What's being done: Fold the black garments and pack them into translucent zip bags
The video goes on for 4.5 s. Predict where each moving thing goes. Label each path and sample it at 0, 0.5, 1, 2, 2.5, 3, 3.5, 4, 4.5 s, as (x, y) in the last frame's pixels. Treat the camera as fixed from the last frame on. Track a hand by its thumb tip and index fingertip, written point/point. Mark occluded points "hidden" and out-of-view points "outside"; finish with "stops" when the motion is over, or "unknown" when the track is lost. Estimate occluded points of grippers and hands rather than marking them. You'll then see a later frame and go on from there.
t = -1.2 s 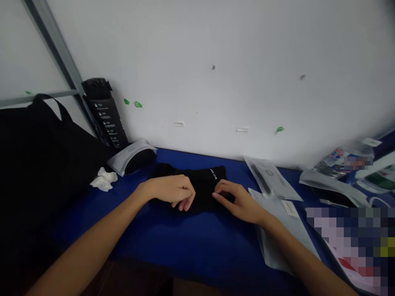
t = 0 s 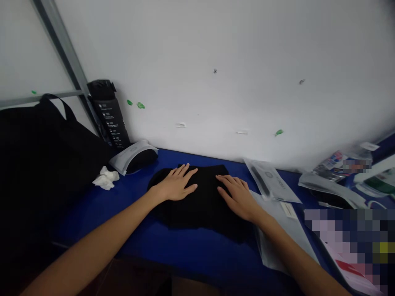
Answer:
black garment with white logo: (202, 202) (201, 209) (203, 212) (201, 215) (201, 211) (201, 214) (204, 199) stops
left hand: (198, 186)/(196, 171) (190, 177)/(189, 174) (191, 188)/(201, 192) (188, 181)/(193, 176) (179, 182)/(189, 185) (196, 197)/(188, 192) (194, 179)/(197, 175) (198, 189)/(201, 174) (197, 187)/(202, 182)
right hand: (221, 187)/(214, 178) (224, 192)/(217, 170) (221, 191)/(217, 167) (229, 193)/(219, 180) (236, 196)/(230, 191) (225, 198)/(226, 198) (223, 185)/(225, 188) (223, 186)/(223, 184) (224, 187)/(226, 187)

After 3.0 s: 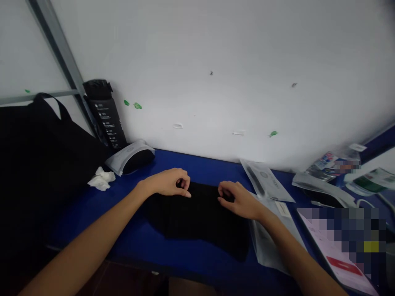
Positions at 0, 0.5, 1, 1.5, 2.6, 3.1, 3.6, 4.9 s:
black garment with white logo: (197, 214) (200, 199) (202, 197) (202, 197) (198, 195) (204, 188) (202, 182) (203, 186)
left hand: (193, 197)/(185, 192) (191, 180)/(194, 175) (195, 189)/(198, 174) (194, 187)/(199, 182) (195, 186)/(199, 178) (198, 217)/(205, 198) (189, 186)/(197, 181) (193, 180)/(197, 180)
right hand: (221, 198)/(222, 198) (220, 186)/(221, 188) (220, 186)/(220, 184) (221, 187)/(223, 187) (212, 220)/(210, 212) (215, 202)/(213, 201) (225, 192)/(217, 188) (219, 189)/(217, 187)

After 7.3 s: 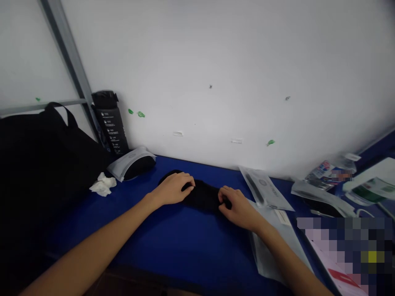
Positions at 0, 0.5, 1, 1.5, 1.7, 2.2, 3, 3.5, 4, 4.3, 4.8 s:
left hand: (193, 187)/(195, 188) (189, 182)/(183, 169) (188, 183)/(173, 182) (187, 184)/(174, 182) (186, 183)/(177, 173) (194, 178)/(190, 158) (185, 176)/(180, 165) (190, 178)/(183, 168) (186, 180)/(182, 169) (186, 179)/(183, 167) (189, 185)/(193, 166)
right hand: (224, 205)/(223, 204) (236, 204)/(224, 192) (243, 203)/(227, 191) (216, 208)/(201, 191) (214, 209)/(200, 192) (208, 214)/(199, 196) (209, 210)/(199, 196) (208, 217)/(198, 199) stops

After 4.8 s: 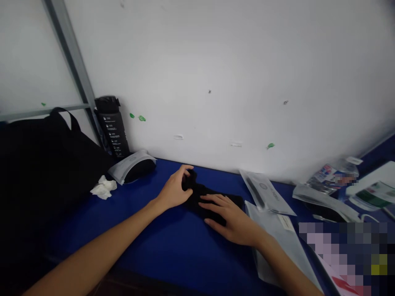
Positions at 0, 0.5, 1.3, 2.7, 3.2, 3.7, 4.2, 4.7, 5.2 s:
black garment with white logo: (197, 199) (196, 197) (197, 196) (206, 200) (205, 198) (205, 192) (207, 200) (211, 198) (212, 205)
left hand: (188, 189)/(193, 169) (185, 177)/(187, 177) (191, 189)/(200, 178) (208, 204)/(213, 205) (199, 186)/(189, 193) (204, 205)/(197, 187) (198, 206)/(210, 186) (191, 206)/(217, 188) (223, 228)/(222, 192)
right hand: (207, 220)/(197, 205) (207, 219)/(197, 205) (208, 220)/(197, 205) (209, 213)/(208, 218) (215, 207)/(212, 207) (215, 208)/(210, 207) (205, 225)/(196, 210) (213, 211)/(214, 216) (222, 205)/(224, 207)

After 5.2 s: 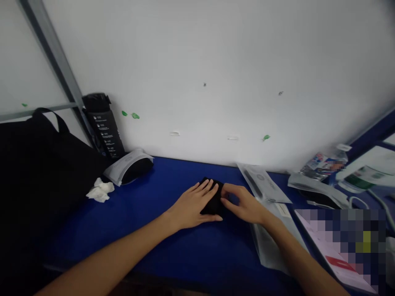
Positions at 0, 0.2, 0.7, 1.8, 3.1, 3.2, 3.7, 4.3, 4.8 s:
black garment with white logo: (213, 200) (213, 196) (212, 191) (210, 209) (204, 213) (203, 213) (205, 208) (192, 193) (201, 194)
translucent zip bag: (276, 224) (276, 224) (269, 227) (224, 183) (199, 174) (200, 174) (203, 174) (214, 177) (205, 174)
left hand: (224, 222)/(222, 186) (222, 212)/(217, 183) (201, 205)/(216, 188) (214, 200)/(222, 194) (187, 176)/(195, 171) (187, 176)/(194, 172) (190, 182)/(197, 178) (194, 184)/(197, 181) (191, 186)/(199, 174)
right hand: (222, 199)/(224, 202) (225, 206)/(222, 202) (242, 184)/(247, 185) (224, 192)/(220, 185) (206, 230)/(193, 199) (210, 223)/(193, 196) (221, 215)/(199, 191) (202, 197)/(191, 186) (207, 194)/(195, 180)

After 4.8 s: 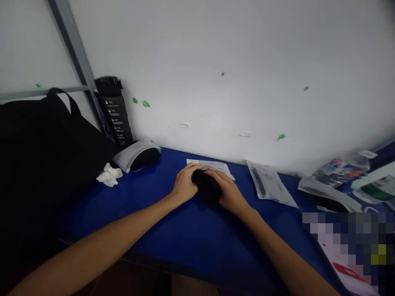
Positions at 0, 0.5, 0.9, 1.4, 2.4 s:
black garment with white logo: (207, 187) (207, 187) (220, 182) (206, 187) (208, 181)
translucent zip bag: (213, 168) (211, 168) (198, 172) (210, 168) (208, 164)
right hand: (213, 188)/(202, 173) (216, 194)/(206, 168) (218, 187)/(225, 161) (220, 188)/(203, 173) (211, 172)/(206, 173)

